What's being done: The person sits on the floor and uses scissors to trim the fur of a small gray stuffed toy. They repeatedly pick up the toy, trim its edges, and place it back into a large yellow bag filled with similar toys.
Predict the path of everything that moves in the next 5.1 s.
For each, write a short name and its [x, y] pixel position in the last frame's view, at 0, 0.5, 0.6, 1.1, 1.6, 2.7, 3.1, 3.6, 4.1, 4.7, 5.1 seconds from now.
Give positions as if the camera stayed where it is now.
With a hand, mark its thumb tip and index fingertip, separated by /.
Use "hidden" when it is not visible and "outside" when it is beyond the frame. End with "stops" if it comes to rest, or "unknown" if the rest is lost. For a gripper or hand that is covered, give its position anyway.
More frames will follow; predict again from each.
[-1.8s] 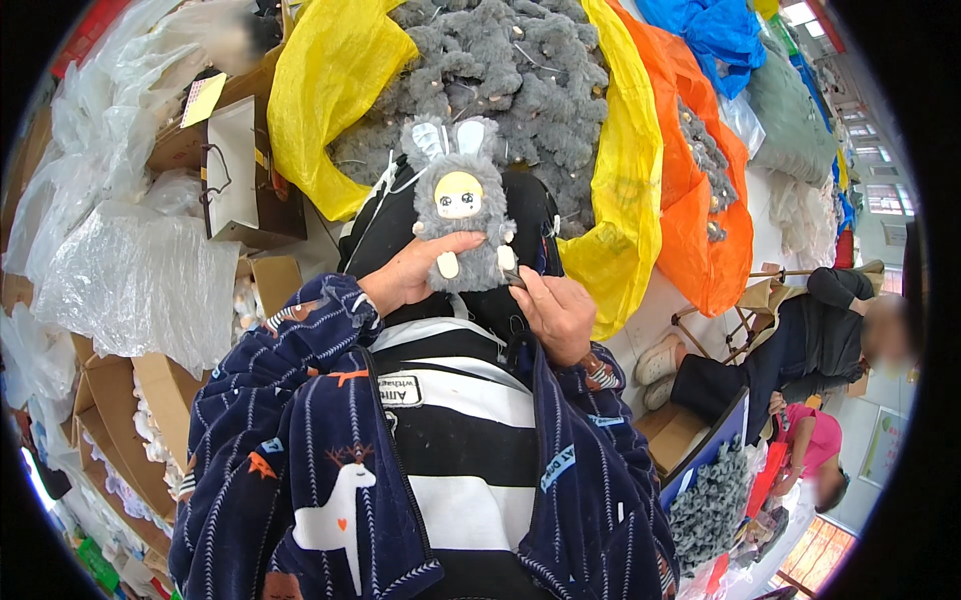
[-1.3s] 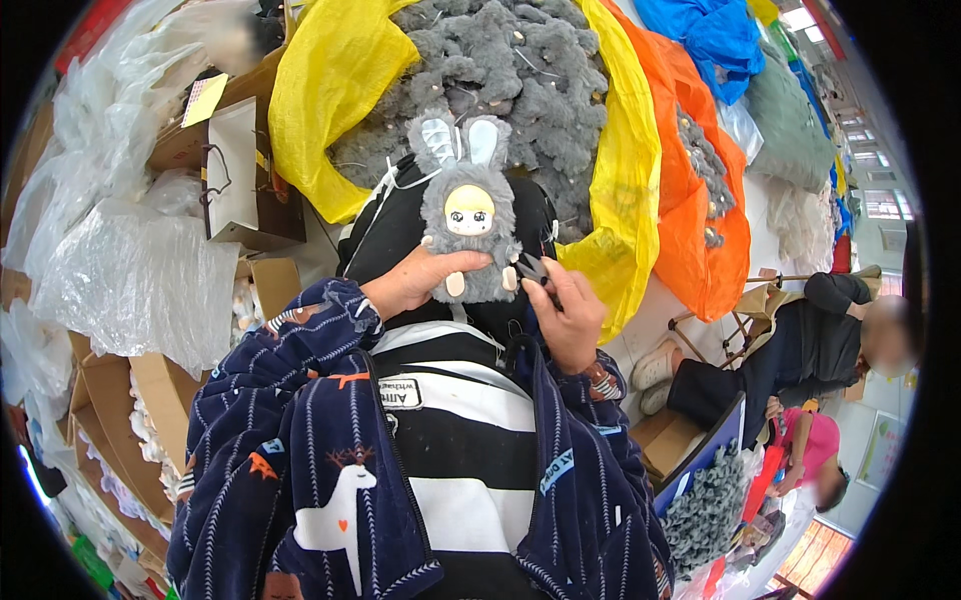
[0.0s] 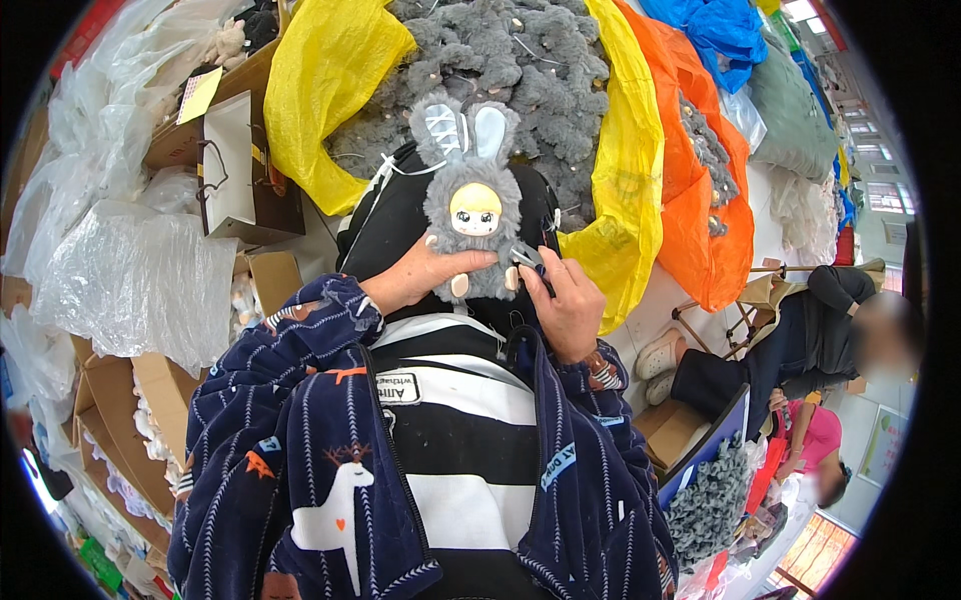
small thread scissors: [529, 259] [529, 260] [528, 260] [534, 263] [537, 273] [525, 281] [545, 276] [509, 280] [535, 291] [525, 269] [521, 262]
right hand: [528, 274]/[543, 251] [528, 274]/[543, 251] [526, 274]/[542, 251] [529, 274]/[542, 253] [525, 278]/[538, 256] [511, 285]/[518, 271] [526, 280]/[534, 270] [511, 292]/[517, 272] [514, 295]/[523, 284] [526, 280]/[535, 259] [526, 276]/[533, 253]

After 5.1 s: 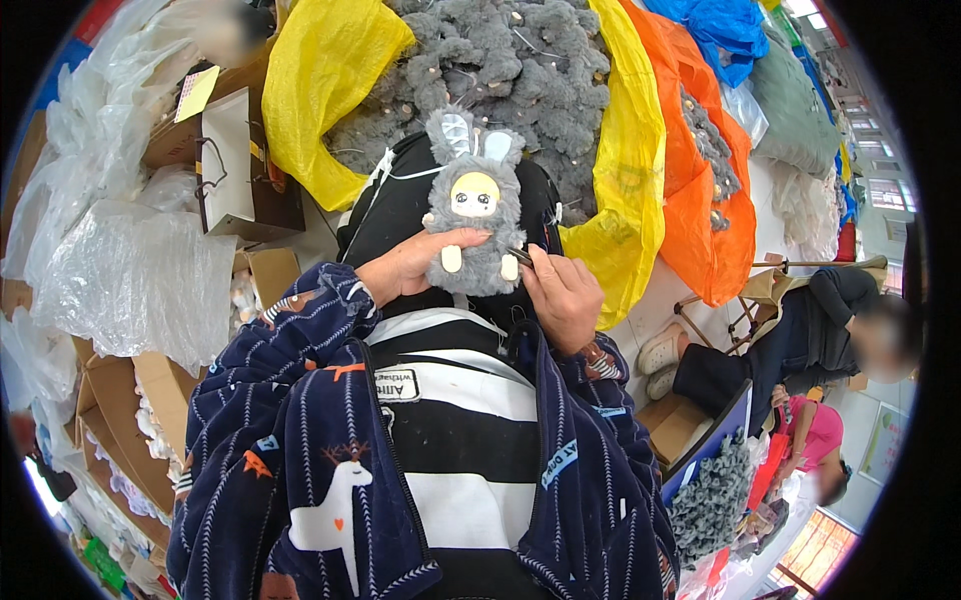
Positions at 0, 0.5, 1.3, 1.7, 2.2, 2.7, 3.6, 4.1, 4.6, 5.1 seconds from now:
gray plush bunny doll: [475, 210] [475, 210] [490, 218] [499, 236] [505, 229] [526, 248] [705, 127] hidden hidden hidden
small thread scissors: [522, 256] [525, 257] [544, 261] [556, 251] [561, 238] [581, 234] [709, 171] outside outside outside
left hand: [482, 232]/[496, 232] [484, 234]/[496, 231] [494, 255]/[506, 232] [497, 269]/[511, 245] [498, 279]/[513, 256] [490, 306]/[519, 281] [298, 63]/[288, 64] outside/[242, 21] [254, 29]/[254, 32] [251, 33]/[250, 32]
right hand: [528, 271]/[535, 248] [533, 272]/[540, 250] [518, 263]/[527, 245] [534, 262]/[530, 259] [537, 250]/[537, 244] [558, 233]/[563, 212] [699, 157]/[689, 158] outside outside outside

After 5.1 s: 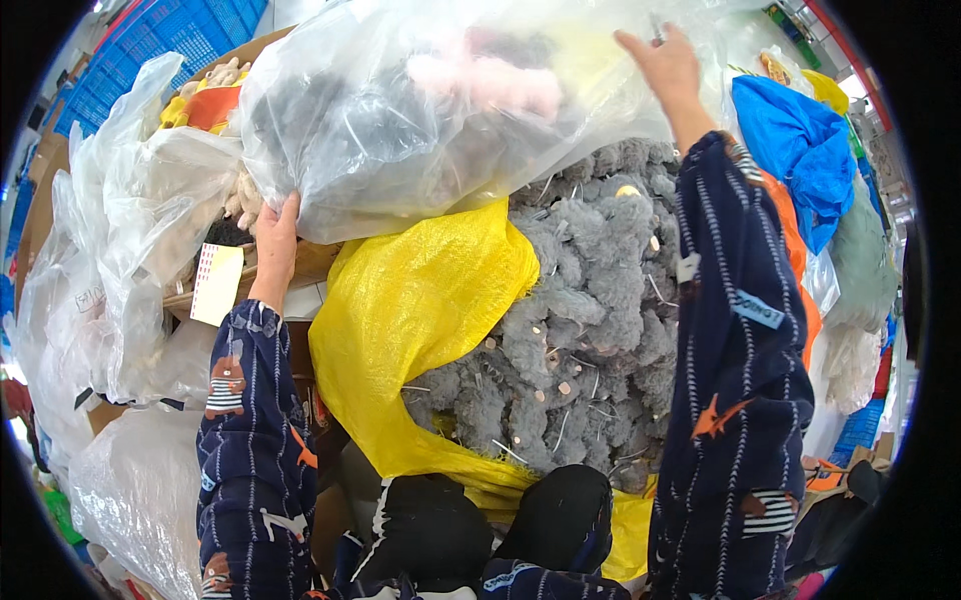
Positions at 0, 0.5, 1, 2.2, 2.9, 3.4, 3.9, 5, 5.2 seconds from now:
small thread scissors: [658, 30] [590, 256] [676, 487] hidden hidden hidden [665, 564] [630, 542] [623, 537]
large clear plastic bag: [451, 120] [503, 150] [727, 409] [833, 541] [800, 526] [143, 417] [64, 284] [47, 271] [47, 271]
left hand: [291, 196]/[292, 185] [261, 189]/[272, 180] unknown
right hand: [609, 34]/[663, 24] [584, 264]/[586, 257] [666, 484]/[661, 468] unknown

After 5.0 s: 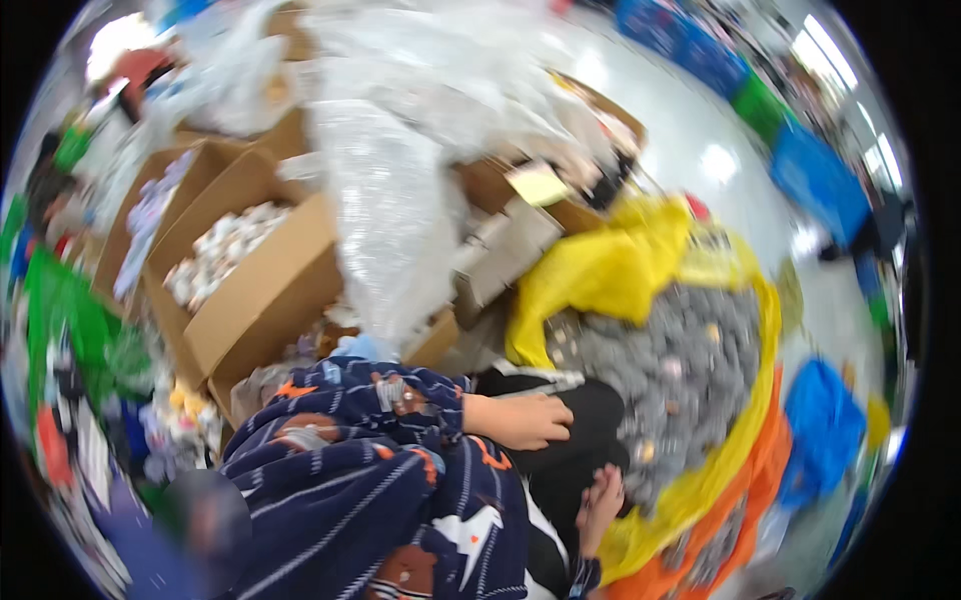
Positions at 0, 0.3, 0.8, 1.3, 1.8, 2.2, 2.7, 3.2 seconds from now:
small thread scissors: [628, 499] [620, 498] [609, 500] [613, 500] [658, 495] [622, 498] [632, 501] [629, 517]
gray plush bunny doll: hidden [628, 372] [628, 372] [635, 382] [726, 393] [606, 491] [600, 503] [597, 505]
left hand: [546, 437]/[564, 428] [546, 446]/[568, 433] [611, 371]/[622, 360] [605, 372]/[617, 370] [688, 331]/[700, 329] [623, 417]/[629, 431] [618, 431]/[627, 434] [590, 497]/[597, 479]
right hand: [610, 475]/[604, 469] [609, 490]/[602, 483] [607, 486]/[597, 482] [607, 487]/[597, 483] [649, 473]/[657, 466] [612, 473]/[613, 471] [617, 478]/[627, 471] [612, 499]/[625, 490]

